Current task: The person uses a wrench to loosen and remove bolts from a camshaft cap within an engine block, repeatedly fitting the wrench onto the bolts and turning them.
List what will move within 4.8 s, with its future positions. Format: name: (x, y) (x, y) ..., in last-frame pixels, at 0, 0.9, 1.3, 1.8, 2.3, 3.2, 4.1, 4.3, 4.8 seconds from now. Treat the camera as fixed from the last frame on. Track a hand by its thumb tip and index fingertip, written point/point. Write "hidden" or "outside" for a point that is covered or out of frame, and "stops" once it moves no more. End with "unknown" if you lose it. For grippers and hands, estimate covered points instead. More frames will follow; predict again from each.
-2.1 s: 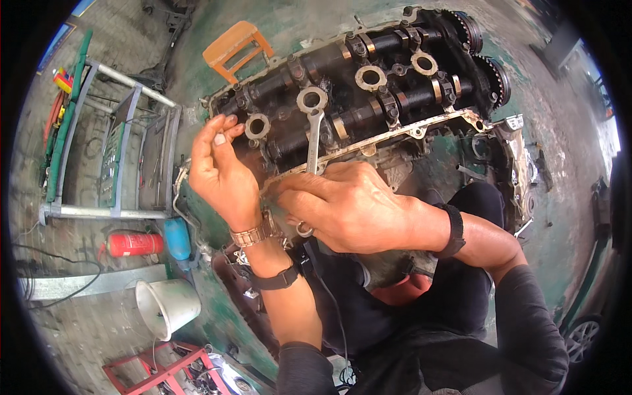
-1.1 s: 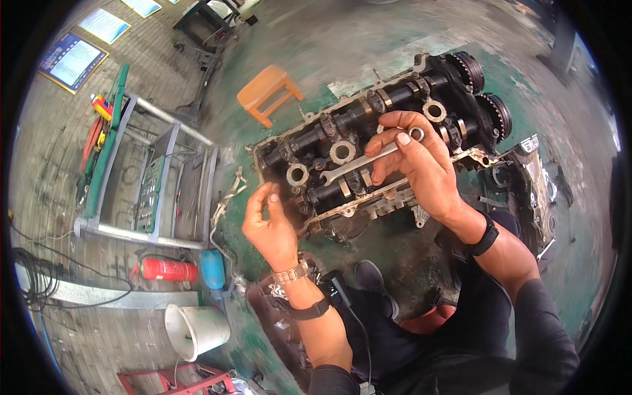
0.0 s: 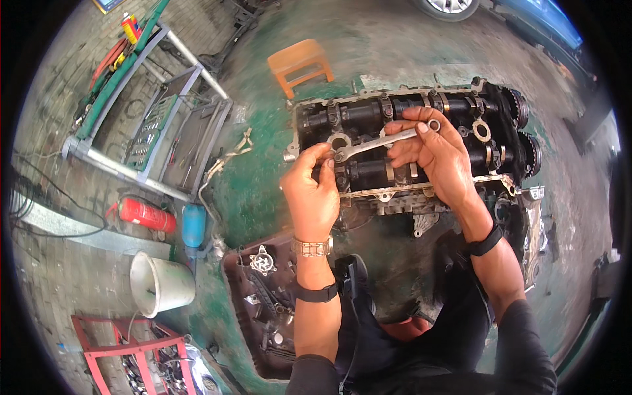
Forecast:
silver combination wrench: (387, 140) (393, 156) (350, 204) (400, 138) (393, 143) (356, 198) (394, 144) (391, 146) (374, 178)
right hand: (422, 123)/(405, 115) (419, 161)/(415, 146) (363, 258)/(352, 236) (443, 131)/(430, 128) (434, 132)/(422, 128) (363, 257)/(363, 231) (436, 133)/(421, 129) (431, 136)/(416, 133) (393, 205)/(398, 189)

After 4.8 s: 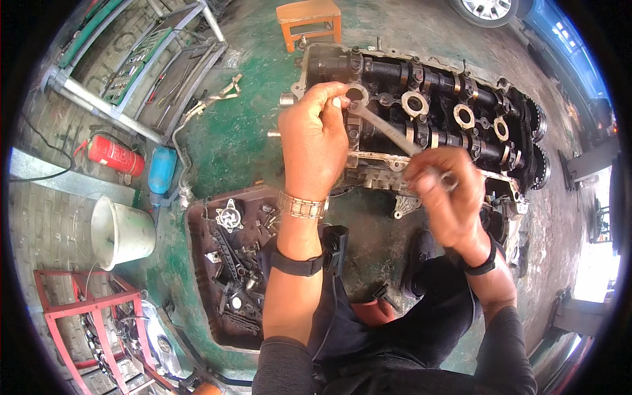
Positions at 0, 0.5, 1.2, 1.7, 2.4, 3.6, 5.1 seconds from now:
silver combination wrench: (400, 139) (432, 123) (415, 112) (413, 125) (434, 119) (414, 113) (428, 122)
left hand: (333, 98)/(342, 89) (333, 99)/(342, 89) (337, 99)/(343, 90) (343, 98)/(344, 88) (338, 101)/(344, 90) (342, 103)/(346, 95) (340, 108)/(349, 97)
right hand: (418, 176)/(423, 160) (483, 158)/(463, 136) (460, 113)/(442, 106) (446, 137)/(436, 130) (477, 140)/(457, 125) (454, 113)/(440, 108) (471, 137)/(452, 127)

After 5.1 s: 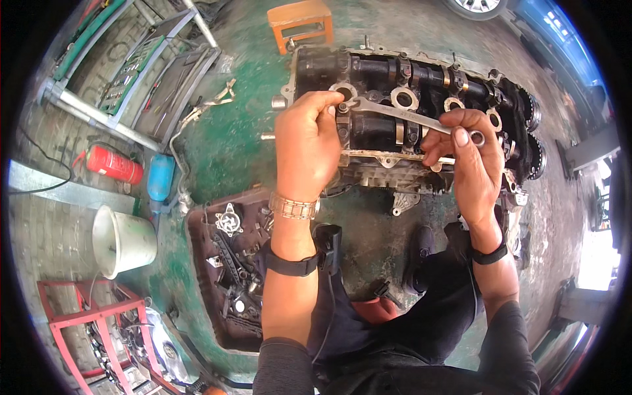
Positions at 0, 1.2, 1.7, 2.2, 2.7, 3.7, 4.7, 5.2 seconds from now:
silver combination wrench: (416, 118) (403, 98) (402, 108) (388, 139) (416, 114) (409, 124) (409, 101) (404, 93)
left hand: (329, 109)/(337, 97) (330, 108)/(338, 98) (337, 111)/(339, 101) (334, 109)/(337, 99) (328, 111)/(337, 99) (328, 112)/(337, 101) (335, 109)/(342, 97) (345, 108)/(345, 95)
right hand: (459, 130)/(440, 121) (442, 86)/(429, 82) (437, 108)/(430, 103) (404, 170)/(404, 153) (455, 123)/(439, 116) (448, 134)/(432, 130) (456, 94)/(437, 84) (443, 81)/(432, 76)

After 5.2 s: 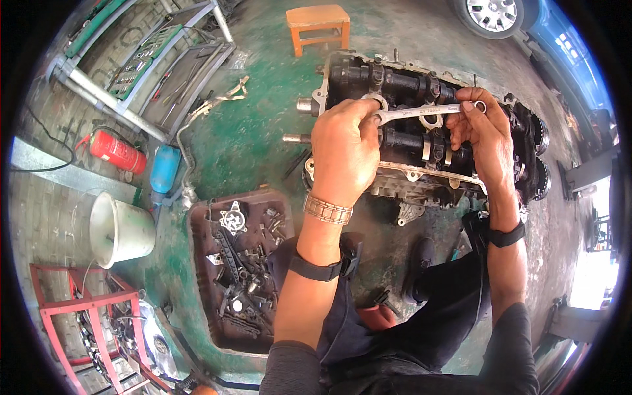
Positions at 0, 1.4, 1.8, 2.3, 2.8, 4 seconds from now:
silver combination wrench: (430, 110) (420, 158) (439, 135) (439, 135) (434, 133) (423, 150)
left hand: (373, 118)/(374, 106) (358, 117)/(368, 109) (358, 120)/(369, 110) (360, 120)/(369, 111) stops
right hand: (467, 103)/(456, 96) (422, 224)/(430, 191) (478, 149)/(460, 142) (480, 150)/(460, 140) (478, 149)/(458, 138) (443, 178)/(438, 164)

